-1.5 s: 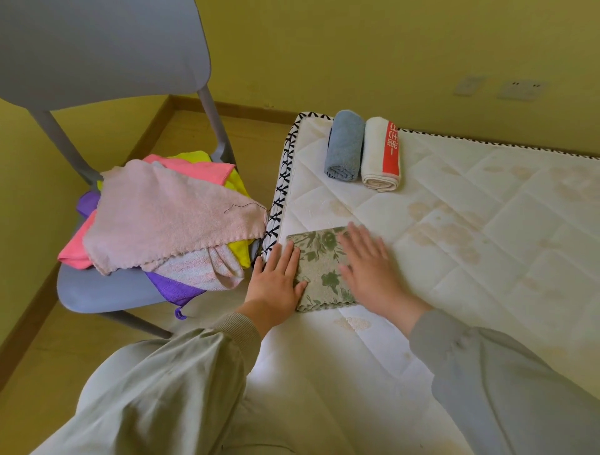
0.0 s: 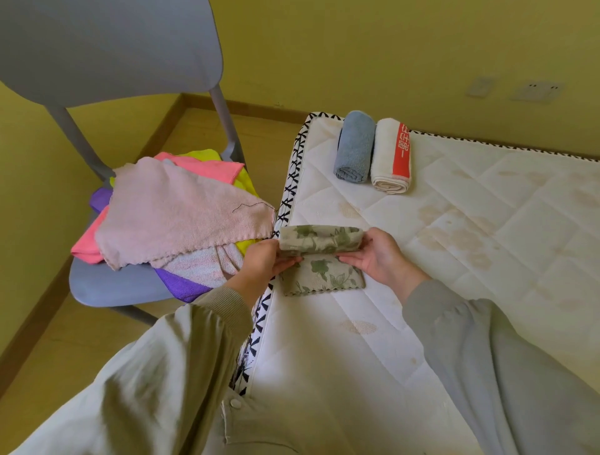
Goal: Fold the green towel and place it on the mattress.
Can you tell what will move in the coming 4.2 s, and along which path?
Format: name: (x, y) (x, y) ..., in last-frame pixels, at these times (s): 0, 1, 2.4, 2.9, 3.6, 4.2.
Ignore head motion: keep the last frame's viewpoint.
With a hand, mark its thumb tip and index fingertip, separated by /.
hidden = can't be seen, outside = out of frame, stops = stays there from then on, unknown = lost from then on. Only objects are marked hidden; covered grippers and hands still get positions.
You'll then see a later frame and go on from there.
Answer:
green leaf-patterned towel: (322, 255) (321, 272) (327, 274) (334, 269) (302, 226) (318, 156)
left hand: (280, 248)/(290, 247) (295, 265)/(287, 246) (303, 282)/(295, 251) (311, 280)/(315, 270) (303, 226)/(299, 218) (318, 157)/(311, 150)
right hand: (357, 238)/(345, 238) (353, 277)/(337, 259) (338, 272)/(343, 258) (356, 260)/(351, 255) (345, 206)/(351, 214) (348, 225)/(341, 206)

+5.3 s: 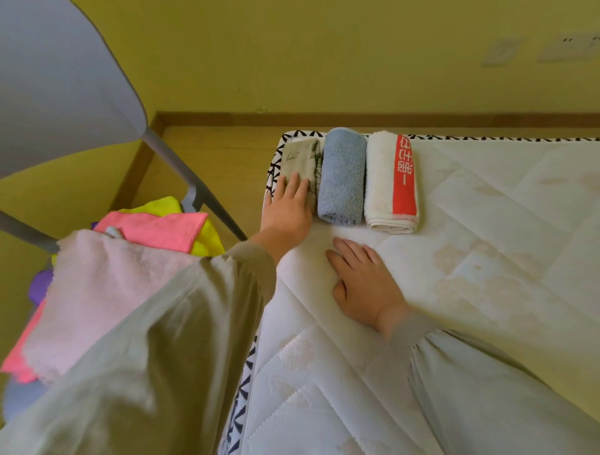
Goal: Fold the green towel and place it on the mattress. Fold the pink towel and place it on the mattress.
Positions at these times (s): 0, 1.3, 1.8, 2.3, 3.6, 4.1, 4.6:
green leaf-patterned towel: (302, 169) (292, 190) stops
pale pink towel: (98, 291) (58, 294) outside hidden hidden hidden outside
left hand: (310, 197)/(304, 175) (62, 326)/(81, 327) unknown
right hand: (341, 286)/(332, 259) (154, 312)/(153, 313) unknown

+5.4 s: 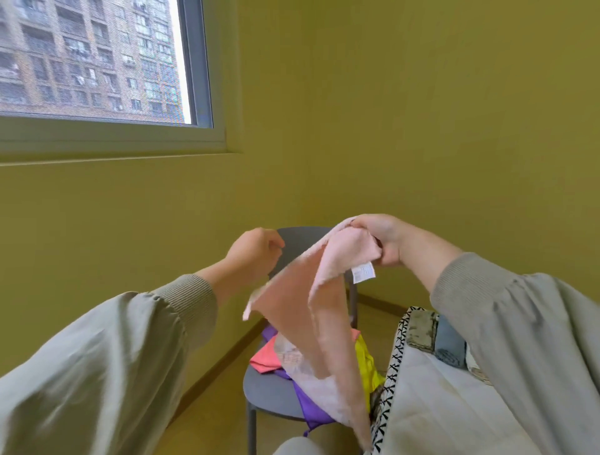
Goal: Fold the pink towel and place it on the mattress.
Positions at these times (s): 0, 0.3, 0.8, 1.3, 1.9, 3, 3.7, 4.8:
pale pink towel: (321, 305) (327, 317) (332, 307) (333, 354) (318, 326) (330, 308) (344, 314) (444, 413)
left hand: (273, 245)/(280, 247) (319, 240)/(315, 247) (314, 234)/(315, 239) (314, 249)/(313, 256) (322, 262)/(330, 252) (314, 254)/(299, 268) (291, 272)/(281, 283) (370, 330)/(367, 338)
right hand: (350, 233)/(343, 234) (348, 223)/(335, 228) (344, 229)/(333, 232) (327, 237)/(320, 247) (338, 245)/(328, 230) (340, 214)/(347, 229) (438, 231)/(432, 243) (537, 359)/(538, 366)

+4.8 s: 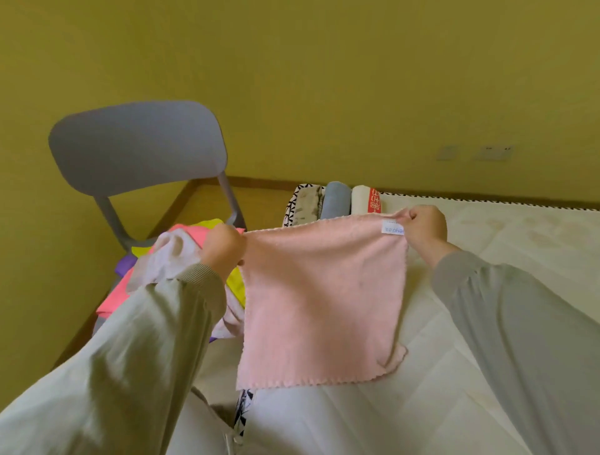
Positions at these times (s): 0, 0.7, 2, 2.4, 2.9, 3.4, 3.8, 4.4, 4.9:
pale pink towel: (322, 300) (309, 276) (316, 296) (315, 298) (316, 298) (348, 274) (343, 318) stops
left hand: (236, 236)/(236, 245) (238, 220)/(242, 218) (250, 327)/(250, 323) (246, 337)/(242, 337) (255, 323)/(250, 328) (266, 283)/(264, 275) (272, 346)/(269, 341) (266, 301)/(263, 300) (264, 288)/(266, 293)
right hand: (408, 218)/(408, 227) (376, 200)/(370, 210) (390, 306)/(390, 303) (396, 306)/(396, 306) (384, 295)/(392, 299) (449, 267)/(448, 263) (422, 327)/(427, 333) (413, 292)/(427, 294) (412, 279)/(416, 281)

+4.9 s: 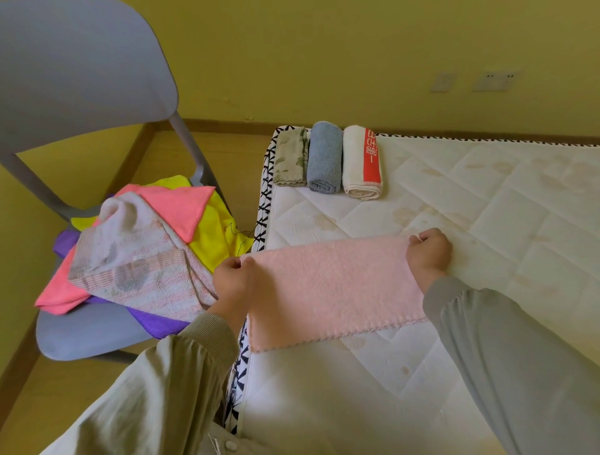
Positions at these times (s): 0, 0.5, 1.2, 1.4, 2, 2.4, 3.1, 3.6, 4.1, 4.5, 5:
pale pink towel: (336, 289) (341, 287) (340, 285) (322, 291) (295, 293) (293, 269) (260, 248) (198, 271) (173, 257) (176, 263) (244, 224)
left hand: (245, 260)/(249, 267) (249, 256)/(246, 259) (252, 272)/(237, 245) (268, 257)/(267, 232) (279, 176)/(282, 159) (229, 124)/(223, 137) (88, 58)/(91, 40) (46, 60)/(111, 71) outside outside (12, 54)/(72, 7)
right hand: (415, 237)/(419, 239) (410, 225)/(415, 237) (402, 240)/(409, 243) (359, 225)/(370, 221) (275, 192)/(305, 179) (300, 198)/(340, 192) (361, 105)/(373, 77) (356, 160)/(342, 136) (314, 179)/(315, 172) (312, 181)/(323, 178) (360, 83)/(351, 52)

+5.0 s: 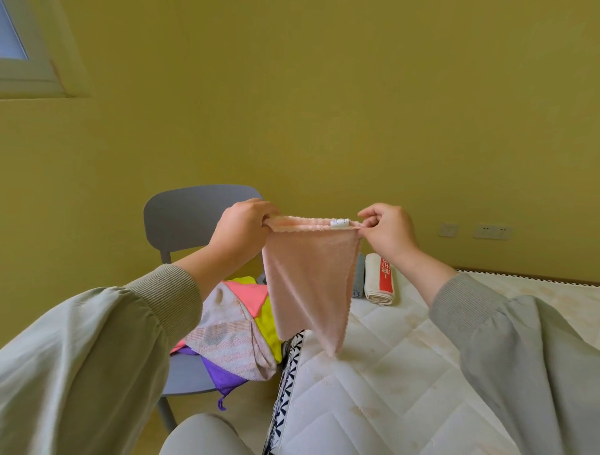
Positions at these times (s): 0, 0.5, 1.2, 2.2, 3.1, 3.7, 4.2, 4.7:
pale pink towel: (311, 280) (309, 285) (332, 283) (333, 360) (343, 352) stops
left hand: (262, 219)/(277, 208) (277, 209)/(276, 218) (293, 246)/(299, 253) (312, 296)/(314, 294) (315, 373)/(306, 361) (313, 384)/(305, 365) (319, 392)/(319, 379) (316, 380)/(317, 381)
right hand: (361, 231)/(357, 221) (367, 213)/(356, 217) (371, 234)/(365, 241) (376, 292)/(371, 297) (379, 374)/(380, 365) (379, 386)/(378, 383) (372, 380)/(373, 393) (373, 375)/(373, 380)

